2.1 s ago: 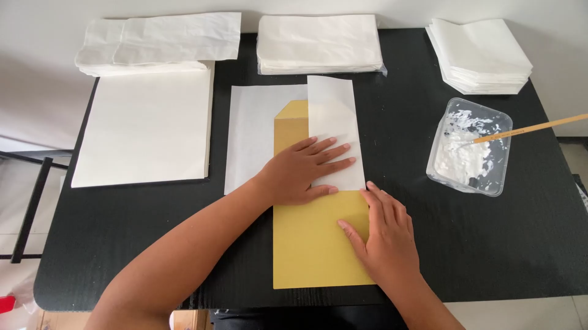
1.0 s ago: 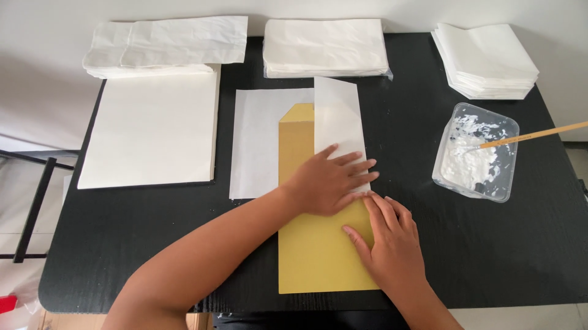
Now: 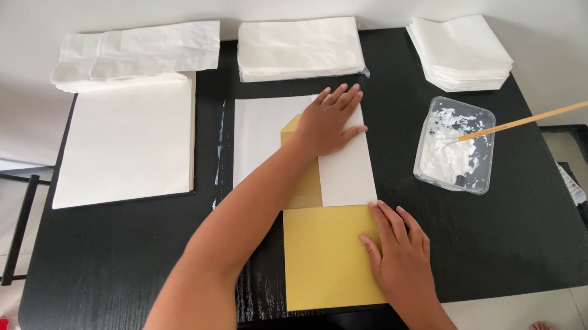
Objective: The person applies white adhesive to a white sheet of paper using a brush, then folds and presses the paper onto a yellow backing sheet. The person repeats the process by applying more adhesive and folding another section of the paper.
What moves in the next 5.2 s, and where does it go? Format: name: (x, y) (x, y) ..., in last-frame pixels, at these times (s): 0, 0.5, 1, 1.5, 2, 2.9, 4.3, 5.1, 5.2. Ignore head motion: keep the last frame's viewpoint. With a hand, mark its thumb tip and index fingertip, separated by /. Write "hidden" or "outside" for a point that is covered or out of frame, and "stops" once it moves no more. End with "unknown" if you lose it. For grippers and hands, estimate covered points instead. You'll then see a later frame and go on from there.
white paper sheet: (328, 154) (333, 140) (335, 148) (334, 147) (330, 144) (325, 141) (330, 142) (333, 145) (332, 148)
yellow envelope-shaped backing sheet: (331, 213) (339, 215) (339, 209) (338, 209) (341, 209) (340, 209) (341, 219) (339, 208) (339, 208)
left hand: (364, 126)/(360, 92) (375, 206)/(394, 177) (376, 143)/(379, 111) (369, 136)/(369, 97) (344, 223)/(346, 185) (342, 222)/(337, 193) (366, 197)/(351, 180) (370, 110)/(356, 79) (370, 132)/(363, 89)
right hand: (365, 240)/(372, 206) (374, 234)/(381, 200) (376, 232)/(379, 199) (376, 232)/(379, 199) (374, 232)/(378, 199) (335, 128)/(339, 105) (365, 227)/(378, 190) stops

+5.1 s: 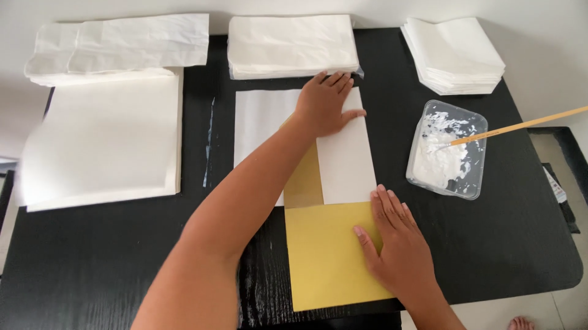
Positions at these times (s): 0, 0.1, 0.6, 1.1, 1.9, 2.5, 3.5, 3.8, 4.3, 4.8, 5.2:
white paper sheet: (326, 147) (326, 150) (319, 146) (319, 148) (321, 146) (318, 146) (318, 151) (319, 152) (318, 156) (323, 157) (325, 156)
yellow envelope-shaped backing sheet: (332, 212) (331, 211) (335, 217) (333, 214) (331, 214) (329, 215) (328, 221) (331, 219) (339, 220) stops
left hand: (364, 112)/(350, 79) (364, 134)/(357, 90) (343, 249)/(343, 190) (282, 180)/(282, 158) (338, 328)/(323, 230) (313, 319)/(320, 261) (301, 328)/(312, 265) (260, 224)/(266, 195) (277, 225)/(278, 183) outside/(342, 269) outside/(335, 279)
right hand: (359, 231)/(373, 193) (359, 232)/(373, 193) (353, 232)/(373, 183) (332, 160)/(335, 134) (334, 159)/(334, 132) (334, 159)/(336, 132) (329, 168)/(336, 136) (321, 172)/(334, 140) (327, 174)/(329, 141) (344, 201)/(339, 174) (346, 205)/(339, 176)

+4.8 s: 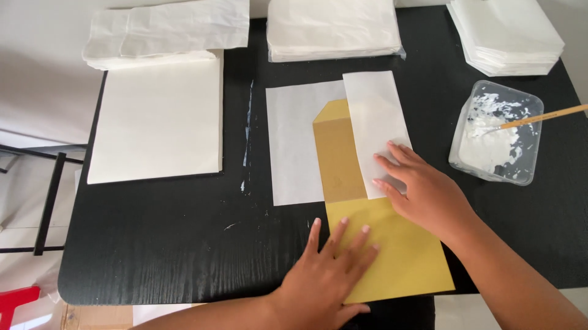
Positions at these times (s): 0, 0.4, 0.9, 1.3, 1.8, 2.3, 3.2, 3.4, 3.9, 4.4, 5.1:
left hand: (368, 313)/(379, 247) (362, 306)/(371, 257) (360, 304)/(369, 261) (316, 222)/(314, 184) (312, 220)/(306, 191) (299, 111)/(289, 83) (297, 101)/(291, 82) (301, 101)/(295, 91) (299, 129)/(288, 125) (345, 139)/(335, 95) (351, 155)/(364, 128)
right hand: (380, 182)/(375, 157) (383, 187)/(375, 158) (373, 194)/(375, 155) (367, 195)/(375, 159) (366, 193)/(374, 158) (368, 193)/(375, 159) (370, 191)/(369, 161) (370, 190)/(370, 161) (370, 191)/(370, 161) (369, 191)/(368, 161) (379, 187)/(370, 156)

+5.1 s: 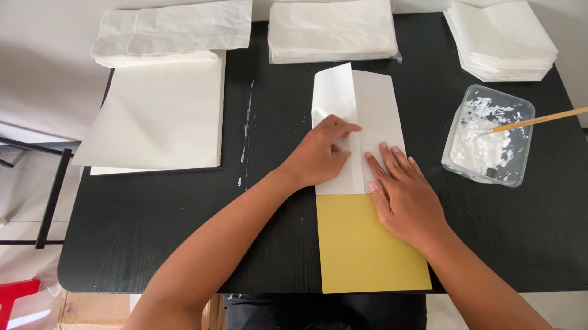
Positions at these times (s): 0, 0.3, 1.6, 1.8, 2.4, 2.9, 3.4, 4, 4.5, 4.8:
left hand: (346, 154)/(359, 128) (353, 168)/(359, 130) (363, 175)/(364, 136) (360, 175)/(364, 136) (355, 120)/(364, 88) (353, 113)/(360, 79) (346, 126)/(359, 97) (360, 160)/(364, 116) (364, 145)/(372, 113) (396, 134)/(406, 113)
right hand: (373, 185)/(365, 156) (368, 187)/(366, 156) (373, 189)/(371, 161) (364, 201)/(358, 187) (356, 209)/(354, 189) (317, 218)/(316, 173) (315, 220)/(317, 173) (353, 179)/(375, 137) (349, 185)/(379, 147) (351, 183)/(382, 145)

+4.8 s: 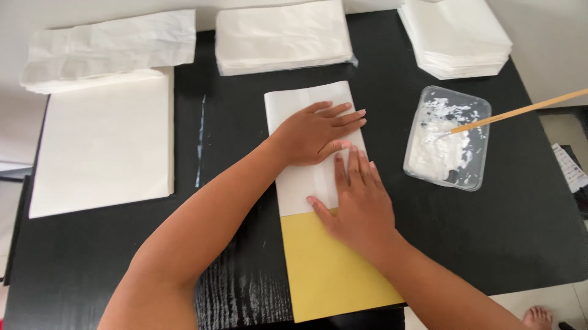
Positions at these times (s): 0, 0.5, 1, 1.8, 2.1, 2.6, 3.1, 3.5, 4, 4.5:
white paper sheet: (319, 147) (320, 145) (314, 148) (307, 147) (311, 148) (312, 148) (309, 147) (315, 147) (308, 150) (305, 151)
left hand: (352, 145)/(363, 121) (345, 107)/(348, 74) (310, 222)/(296, 183) (266, 188)/(266, 152) (283, 150)/(288, 108) (292, 148)/(293, 107) (270, 194)/(272, 168) (282, 118)/(272, 92) (288, 227)/(278, 193) (310, 236)/(305, 207)
right hand: (311, 201)/(339, 157) (313, 198)/(340, 155) (312, 196)/(334, 160) (290, 228)/(281, 212) (292, 230)/(286, 215) (284, 247)/(270, 210) (284, 242)/(273, 211) (290, 239)/(273, 211) (317, 202)/(304, 205) (334, 178)/(320, 169)

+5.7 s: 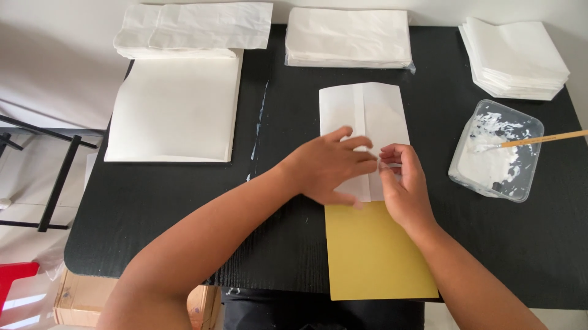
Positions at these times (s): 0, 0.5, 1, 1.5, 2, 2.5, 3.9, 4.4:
wooden glue brush: (554, 138) (554, 138) (554, 138) (554, 138) (554, 138) outside outside outside
left hand: (364, 205)/(371, 168) (354, 206)/(356, 186) (321, 221)/(310, 187) (326, 245)/(323, 203) (334, 240)/(339, 195) (334, 226)/(342, 188) (331, 221)/(334, 189) (345, 236)/(344, 182)
right hand: (384, 166)/(383, 152) (384, 166)/(384, 151) (376, 171)/(373, 154) (370, 175)/(369, 163) outside outside outside outside

